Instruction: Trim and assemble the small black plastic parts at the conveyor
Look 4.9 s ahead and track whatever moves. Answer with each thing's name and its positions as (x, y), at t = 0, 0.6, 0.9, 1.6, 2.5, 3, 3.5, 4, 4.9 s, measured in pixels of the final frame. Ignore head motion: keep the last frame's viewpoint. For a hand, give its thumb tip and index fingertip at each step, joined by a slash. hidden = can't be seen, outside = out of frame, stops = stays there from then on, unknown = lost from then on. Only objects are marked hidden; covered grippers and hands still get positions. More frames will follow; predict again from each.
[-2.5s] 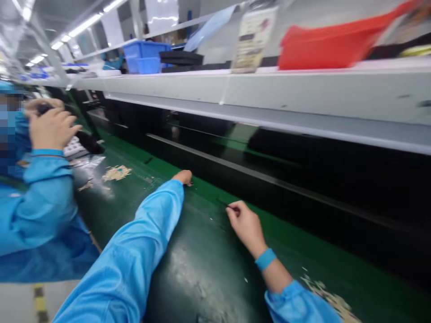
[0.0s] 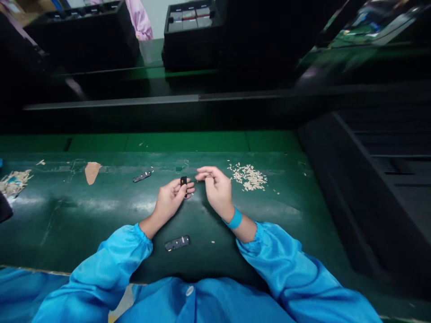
small black plastic part: (185, 187) (189, 187) (184, 186) (170, 243) hidden hidden hidden hidden hidden
small black plastic part: (143, 176) (143, 176) (143, 176) (143, 176) (149, 175) (179, 190) stops
left hand: (190, 185)/(191, 181) (191, 189)/(194, 191) (187, 189)/(188, 186) (176, 257)/(170, 233) (150, 177)/(151, 173) (185, 189)/(181, 182) (182, 187)/(184, 191) (182, 188)/(185, 191) (184, 186)/(186, 184)
right hand: (204, 178)/(194, 172) (187, 183)/(186, 181) (187, 189)/(188, 182) (181, 249)/(183, 249) (187, 174)/(187, 169) (181, 181)/(180, 183) (178, 184)/(175, 178) (179, 186)/(171, 181) (184, 181)/(179, 176)

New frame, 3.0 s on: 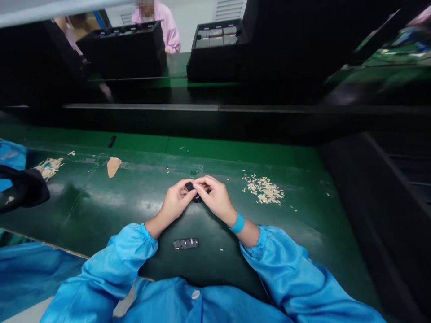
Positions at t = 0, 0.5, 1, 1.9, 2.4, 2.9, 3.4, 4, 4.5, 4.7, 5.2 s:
small black plastic part: (193, 191) (192, 189) (192, 190) (193, 188) (195, 192) (188, 194) (175, 242) hidden hidden hidden hidden
small black plastic part: (112, 141) (112, 141) (112, 141) (112, 141) (112, 141) (112, 141) (112, 141) (112, 141) (165, 158) (195, 184) (193, 187)
left hand: (199, 191)/(195, 184) (196, 189)/(196, 193) (195, 190)/(198, 193) (199, 188)/(200, 186) (200, 191)/(204, 187) (191, 194)/(188, 192) (180, 252)/(179, 231) (154, 160)/(154, 159) (168, 153)/(164, 147) (189, 182)/(186, 178) (198, 194)/(198, 192)
right hand: (196, 183)/(194, 184) (193, 185)/(190, 180) (193, 188)/(186, 182) (198, 183)/(194, 178) (194, 187)/(191, 184) (189, 199)/(190, 198) (185, 245)/(186, 244) (179, 217)/(184, 216) (189, 190)/(190, 188) (194, 185)/(195, 182) (194, 188)/(192, 180)

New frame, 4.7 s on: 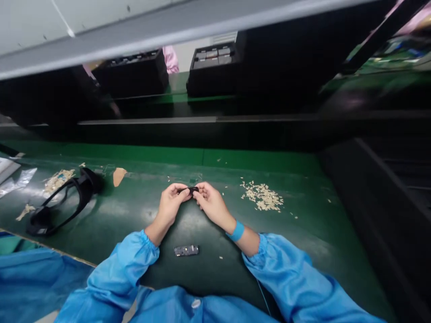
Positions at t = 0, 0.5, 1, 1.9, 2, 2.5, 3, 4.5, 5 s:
stack of black plastic parts: (187, 250) (187, 250) (187, 250) (187, 250) (187, 250) (187, 250) (187, 250) (185, 228) (233, 213)
left hand: (189, 190)/(186, 186) (197, 201)/(198, 199) (197, 202)/(195, 208) (197, 198)/(198, 197) (198, 199)/(200, 198) (198, 200)/(201, 199) (196, 201)/(198, 198) (176, 228)/(177, 209) unknown
right hand: (193, 193)/(194, 190) (193, 196)/(191, 188) (195, 197)/(186, 192) (201, 191)/(197, 187) (196, 195)/(192, 190) (195, 196)/(190, 192) (195, 199)/(193, 193) (189, 235)/(190, 225) (240, 222)/(236, 211)

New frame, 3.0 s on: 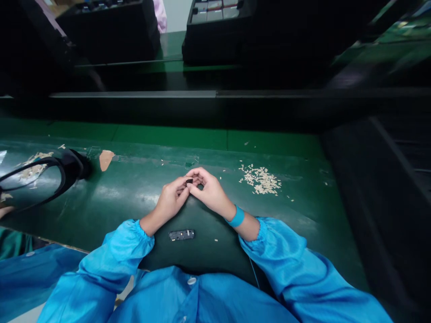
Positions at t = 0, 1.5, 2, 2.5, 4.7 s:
stack of black plastic parts: (182, 235) (178, 213) (228, 197) (269, 194) hidden
left hand: (190, 186)/(193, 183) (170, 214)/(170, 195) unknown
right hand: (189, 185)/(188, 178) (184, 220)/(184, 210) (237, 207)/(233, 196) (277, 210)/(275, 198) (211, 182)/(205, 184)

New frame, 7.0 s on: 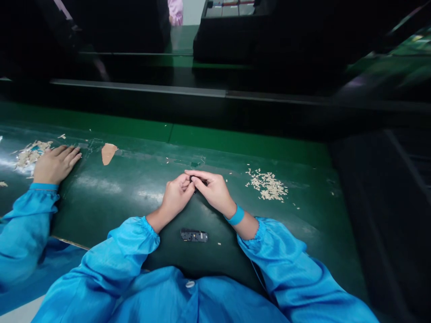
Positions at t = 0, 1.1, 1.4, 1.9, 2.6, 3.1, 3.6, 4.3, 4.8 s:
left hand: (195, 184)/(195, 184) (195, 182)/(196, 182) (194, 182)/(197, 180) (194, 183)/(197, 182) (195, 182)/(197, 182) (194, 184)/(196, 185) (197, 179)/(196, 173) stops
right hand: (193, 179)/(185, 174) (195, 179)/(185, 173) (198, 178)/(185, 173) (194, 179)/(185, 174) (193, 178)/(187, 172) (196, 180)/(188, 175) (201, 173)/(200, 175) (196, 175)/(197, 177) (194, 174)/(192, 170)

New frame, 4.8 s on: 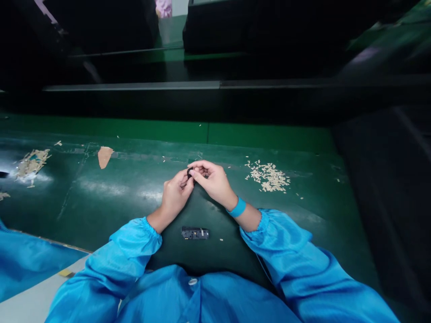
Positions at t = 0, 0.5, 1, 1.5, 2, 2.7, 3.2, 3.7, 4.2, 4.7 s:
small black plastic part: (191, 173) (190, 173) (190, 174) (190, 173) (192, 173) (193, 173) (187, 177) (193, 180) (179, 173) (196, 234)
left hand: (192, 179)/(194, 171) (192, 178)/(194, 170) (191, 179)/(194, 170) (191, 178)/(193, 169) (192, 178)/(195, 170) (194, 179)/(195, 170) (194, 175)/(192, 171) (196, 180)/(199, 177) (184, 170)/(177, 164) (180, 233)/(174, 208)
right hand: (190, 172)/(188, 168) (190, 173)/(188, 168) (191, 173)/(188, 169) (190, 173)/(187, 168) (194, 173)/(189, 168) (194, 174)/(190, 169) (209, 164)/(202, 170) (190, 174)/(190, 172) (198, 172)/(193, 163) (205, 240)/(204, 239)

